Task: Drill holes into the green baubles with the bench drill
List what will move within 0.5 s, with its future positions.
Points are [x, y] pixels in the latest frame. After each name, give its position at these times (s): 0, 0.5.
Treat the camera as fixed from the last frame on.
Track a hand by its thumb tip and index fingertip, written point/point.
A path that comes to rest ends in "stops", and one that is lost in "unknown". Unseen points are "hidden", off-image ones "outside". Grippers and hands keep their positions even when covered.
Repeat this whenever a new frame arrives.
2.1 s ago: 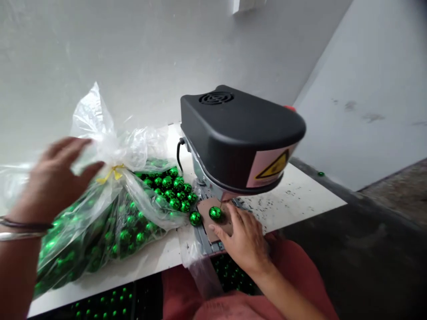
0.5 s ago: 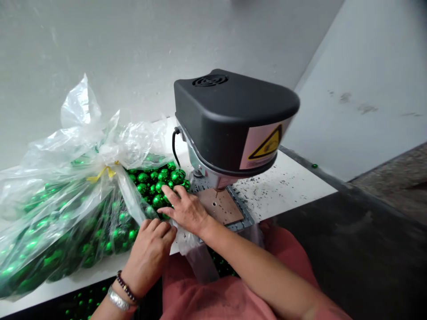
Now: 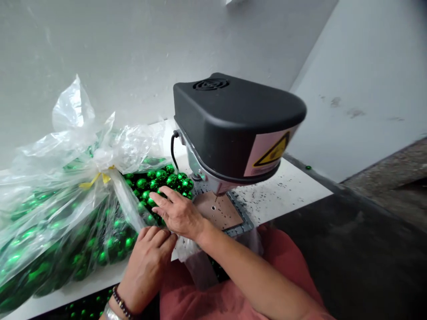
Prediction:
left hand: [171, 242]/[177, 243] [182, 217]/[189, 205]
right hand: [154, 214]/[149, 196] [196, 221]/[189, 205]

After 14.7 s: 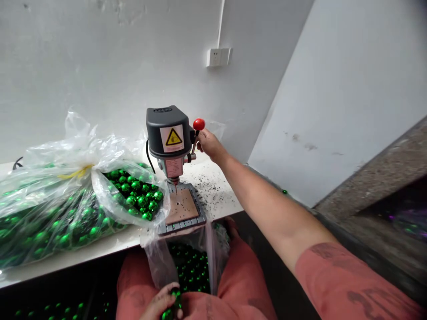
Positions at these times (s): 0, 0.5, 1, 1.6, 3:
right hand: [194, 127]/[192, 135] [194, 126]/[193, 135] [169, 203]/[166, 196] [145, 181]/[149, 181] [150, 188]/[152, 189]

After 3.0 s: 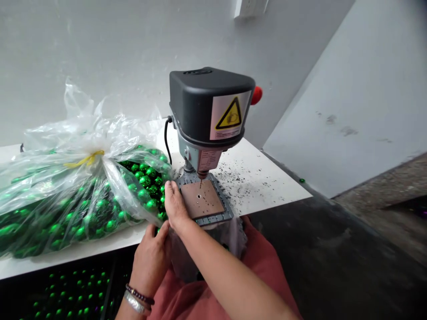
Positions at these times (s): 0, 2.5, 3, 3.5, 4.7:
clear plastic bag of green baubles: [81, 194] [91, 193] stops
shiny green bauble: hidden hidden hidden [223, 283] [209, 224]

